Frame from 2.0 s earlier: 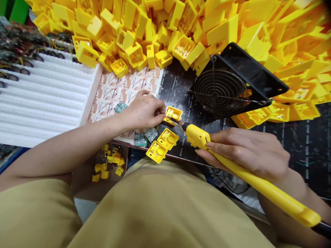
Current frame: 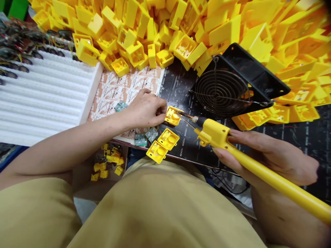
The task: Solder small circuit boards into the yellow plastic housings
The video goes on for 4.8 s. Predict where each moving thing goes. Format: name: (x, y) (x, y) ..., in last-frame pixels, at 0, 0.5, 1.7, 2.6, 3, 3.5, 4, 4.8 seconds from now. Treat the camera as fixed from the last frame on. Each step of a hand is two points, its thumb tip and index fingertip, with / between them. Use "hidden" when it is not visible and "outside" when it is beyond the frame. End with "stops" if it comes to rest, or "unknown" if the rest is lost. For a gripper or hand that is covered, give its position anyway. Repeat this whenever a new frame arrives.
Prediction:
yellow soldering gun: (227, 145) (225, 145) (216, 145) (208, 145) (208, 145) (217, 145) (235, 137) (182, 105)
left hand: (163, 115)/(161, 117) (163, 111)/(163, 110) (169, 109)/(164, 110) (164, 110)/(162, 111) (163, 111)/(161, 111) (163, 110)/(161, 112) (164, 112)/(161, 112) (122, 112)/(124, 114)
right hand: (219, 148)/(227, 135) (214, 148)/(226, 140) (202, 148)/(213, 149) (196, 147)/(206, 148) (196, 147)/(206, 148) (206, 148)/(217, 149) (205, 159)/(219, 122) (174, 126)/(168, 116)

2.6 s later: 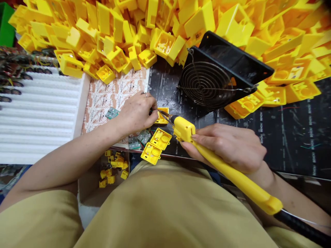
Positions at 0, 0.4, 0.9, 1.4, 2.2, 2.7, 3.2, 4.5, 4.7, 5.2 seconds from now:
yellow soldering gun: (195, 141) (195, 141) (204, 140) (216, 130) (168, 104) (187, 109) (148, 112) (240, 128) (239, 128) (219, 115)
yellow plastic housing: (162, 116) (162, 116) (162, 116) (162, 117) (160, 119) (172, 121) (177, 121) hidden hidden hidden
yellow plastic housing: (161, 139) (161, 139) (161, 139) (161, 139) (161, 139) (161, 139) (150, 126) hidden hidden hidden
small circuit board with wires: (112, 114) (112, 114) (112, 114) (112, 114) (107, 115) (105, 116) (100, 115) (93, 119) stops
left hand: (154, 111)/(152, 112) (152, 112)/(152, 112) (152, 111)/(151, 113) (153, 112)/(152, 113) (114, 119)/(117, 120) (97, 109)/(101, 110) (94, 109)/(100, 105) (101, 140)/(105, 127) (117, 65)/(94, 35) (149, 96)/(141, 74)
right hand: (185, 144)/(193, 144) (185, 144)/(194, 144) (194, 145)/(203, 144) (193, 156)/(198, 117) (164, 125)/(156, 116) (178, 130)/(170, 122) (141, 133)/(141, 121) (203, 139)/(208, 133) (205, 134)/(202, 126) (194, 127)/(189, 119)

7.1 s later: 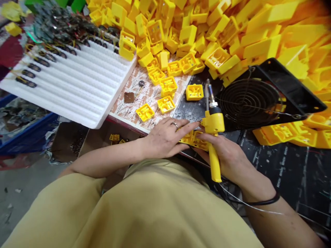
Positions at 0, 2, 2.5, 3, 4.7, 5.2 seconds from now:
yellow soldering gun: (213, 131) (224, 126) (224, 129) (227, 164) hidden hidden
small circuit board with wires: (129, 97) hidden hidden hidden (156, 128) (160, 129)
yellow plastic housing: (187, 138) (195, 135) stops
yellow plastic housing: (201, 141) (211, 141) stops
yellow plastic housing: (145, 112) (145, 112) (176, 129) stops
left hand: (186, 144)/(193, 122) (148, 107)/(149, 110) (167, 127)/(168, 129) (165, 129)/(166, 130) (158, 128)/(154, 123) (162, 121)/(163, 116)
right hand: (199, 150)/(199, 139) (199, 143)/(202, 132) (197, 146)/(200, 138) (221, 168)/(227, 152) unknown

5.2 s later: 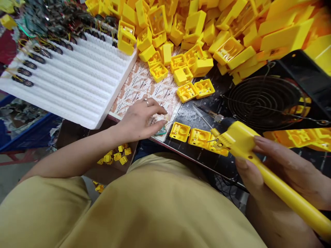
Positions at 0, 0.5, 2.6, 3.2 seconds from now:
yellow soldering gun: hidden (249, 163) (234, 136) (218, 129)
yellow plastic housing: (200, 138) (200, 138) (200, 139) (186, 127)
yellow plastic housing: (219, 145) (219, 145) (217, 147) (200, 135)
yellow plastic housing: (179, 132) (180, 131) (107, 166) hidden
left hand: (164, 122)/(164, 116) (169, 125)/(170, 127) unknown

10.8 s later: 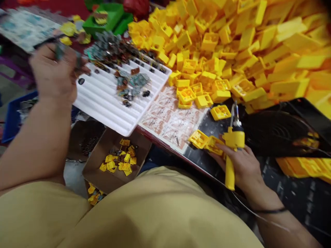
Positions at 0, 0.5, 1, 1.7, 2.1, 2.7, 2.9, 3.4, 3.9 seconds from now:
yellow soldering gun: (233, 145) (224, 137) (284, 153) (285, 149) (284, 150) (259, 151) (253, 148) (261, 157) (279, 189)
yellow plastic housing: (199, 139) (199, 139) (199, 139) (199, 139) (199, 139) (199, 139) (199, 139) (199, 139) (202, 145)
yellow plastic housing: (215, 145) (222, 147) (234, 148) (234, 148) (231, 151) (228, 154) (227, 154) (226, 147) (226, 147)
small circuit board with wires: (65, 54) (199, 142) (236, 154) (231, 153) (233, 149) (218, 149) (196, 138) hidden hidden
left hand: (77, 48)/(81, 53) (204, 138)/(200, 143) (225, 142)/(215, 147) (213, 150)/(212, 141) (204, 139)/(204, 129) (234, 138)/(225, 138) (215, 131)/(210, 133) (194, 141)/(193, 143) (195, 142)/(191, 143)
right hand: (214, 154)/(216, 148) (203, 153)/(209, 142) (236, 159)/(255, 154) (233, 161)/(256, 156) (233, 154)/(252, 152) (219, 155)/(236, 153) (211, 156)/(228, 147) (227, 168)/(234, 158) (267, 194)/(290, 181)

